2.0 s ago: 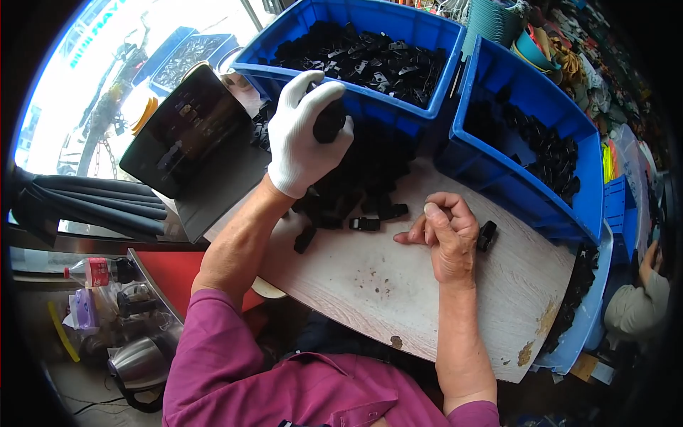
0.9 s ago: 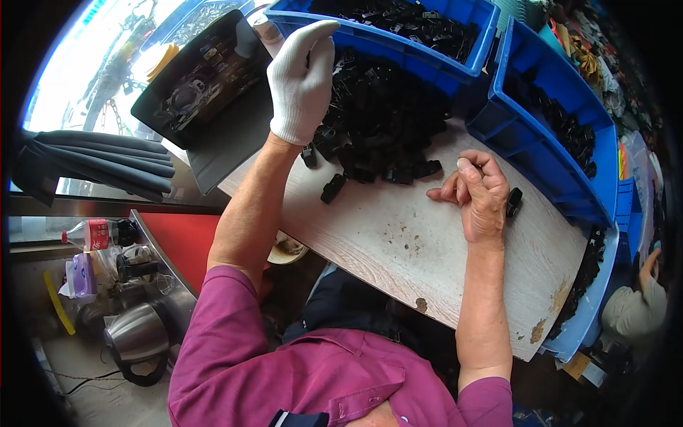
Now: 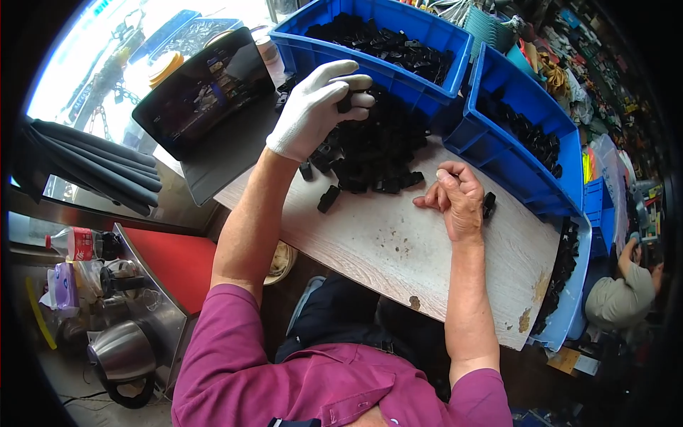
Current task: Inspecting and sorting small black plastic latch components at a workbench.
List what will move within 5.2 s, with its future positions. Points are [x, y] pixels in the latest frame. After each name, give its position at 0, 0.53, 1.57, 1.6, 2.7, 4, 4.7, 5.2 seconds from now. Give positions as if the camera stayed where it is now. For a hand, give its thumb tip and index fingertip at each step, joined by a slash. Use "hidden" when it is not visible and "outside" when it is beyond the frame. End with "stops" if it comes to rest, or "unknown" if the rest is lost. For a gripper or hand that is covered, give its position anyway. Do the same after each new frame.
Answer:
black plastic latch piece: [345, 102] [376, 170] hidden hidden hidden hidden hidden hidden
black plastic latch: [489, 205] [489, 205] [489, 205] [489, 205] [462, 222] hidden hidden hidden
left hand: [344, 82]/[355, 65] [389, 157]/[404, 137] [414, 221]/[425, 214] [414, 222]/[425, 217] [448, 217]/[464, 208] [440, 222]/[453, 212] [441, 220]/[451, 211] [443, 229]/[454, 221]
right hand: [442, 172]/[436, 168] [433, 179]/[433, 175] [468, 213]/[470, 200] [475, 213]/[478, 198] [455, 231]/[457, 218] [560, 274]/[556, 274] [559, 291]/[556, 289] [557, 242]/[551, 242]

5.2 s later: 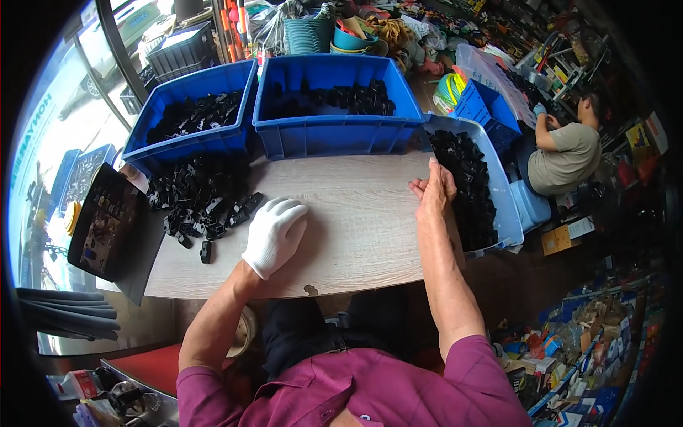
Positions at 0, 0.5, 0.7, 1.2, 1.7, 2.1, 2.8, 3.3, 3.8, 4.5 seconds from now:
handful of black plastic latches: hidden hidden hidden hidden hidden hidden [369, 120] [363, 81] [375, 130] [369, 151]
left hand: [301, 223]/[305, 211] [324, 122]/[323, 94] [342, 94]/[338, 73] [386, 108]/[377, 85] [366, 122]/[362, 100] [360, 132]/[361, 111] [355, 128]/[373, 116] [361, 93]/[369, 77] [375, 127]/[396, 105] [345, 127]/[355, 116]
right hand: [431, 160]/[429, 164] [436, 135]/[425, 139] [435, 137]/[425, 143] [433, 139]/[420, 145] [430, 138]/[419, 145] [433, 136]/[421, 145] [432, 138]/[422, 145] [430, 137]/[418, 143] [429, 143]/[417, 145] [423, 140]/[415, 141]

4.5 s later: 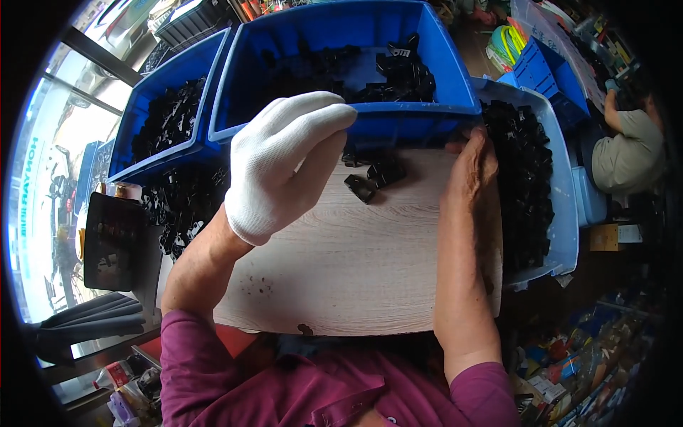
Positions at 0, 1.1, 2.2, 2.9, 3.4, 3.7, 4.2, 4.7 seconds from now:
handful of black plastic latches: hidden [370, 91] [368, 137] [348, 165] [331, 184] stops
left hand: [339, 130]/[351, 111] [373, 112]/[378, 79] [380, 149]/[399, 108] [356, 171]/[367, 150] [308, 53]/[291, 39] [315, 70]/[296, 52] [332, 92]/[304, 71] [400, 91]/[359, 68]

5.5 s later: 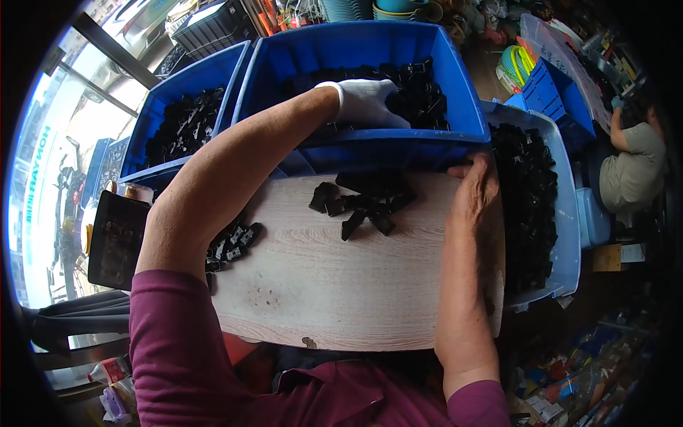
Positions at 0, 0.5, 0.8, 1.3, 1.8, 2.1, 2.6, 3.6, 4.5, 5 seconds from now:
handful of black plastic latches: hidden [402, 111] [413, 115] [412, 118] [407, 80] [391, 66] [384, 190] [338, 177] [323, 173] [316, 160]
left hand: [412, 128]/[388, 92] [405, 140]/[411, 101] [413, 137]/[426, 113] [409, 142]/[424, 125] [411, 107]/[419, 91] [406, 86]/[408, 69] [389, 198]/[405, 183] [323, 175]/[351, 154] [307, 167]/[335, 153] [303, 162]/[326, 139]

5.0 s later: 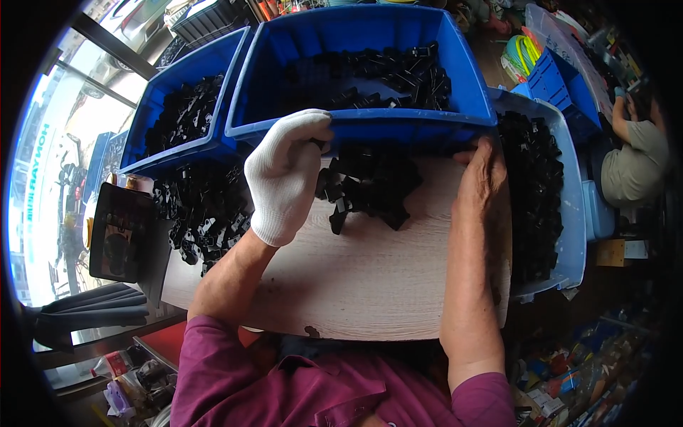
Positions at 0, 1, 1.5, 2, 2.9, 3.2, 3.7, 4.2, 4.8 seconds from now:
handful of black plastic latches: [318, 144] [308, 138] [309, 133] [313, 192] stops
handful of black plastic latches: hidden hidden hidden hidden hidden [439, 95] [435, 104] [445, 110] [422, 48]
left hand: [305, 146]/[328, 122] [281, 141]/[307, 112] [289, 132]/[310, 112] [302, 127]/[318, 115] [449, 110]/[436, 71] [444, 113]/[438, 81] [435, 125]/[443, 100] [436, 120]/[444, 106] [432, 66]/[440, 46]

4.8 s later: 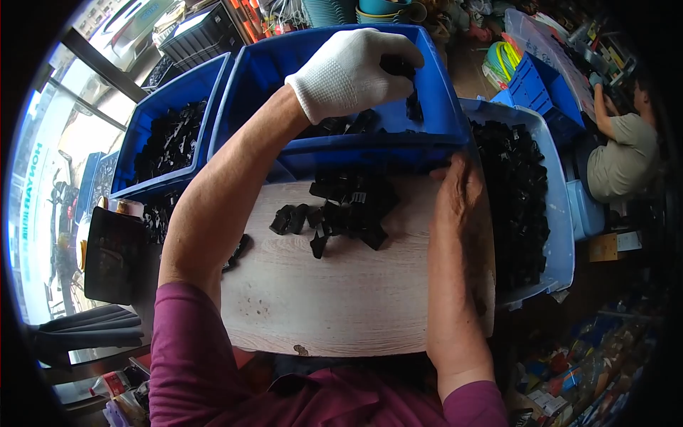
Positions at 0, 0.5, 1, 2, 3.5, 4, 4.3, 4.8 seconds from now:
handful of black plastic latches: [397, 67] [356, 174] [350, 197] [349, 215] stops
handful of black plastic latches: hidden hidden hidden hidden [388, 123] [378, 117] [377, 112] [388, 122]
left hand: [406, 85]/[413, 65] [355, 206]/[374, 190] [350, 206]/[363, 182] [372, 81]/[358, 43] [385, 143]/[379, 106] [382, 136]/[378, 115] [384, 129]/[381, 111] [387, 143]/[393, 128]

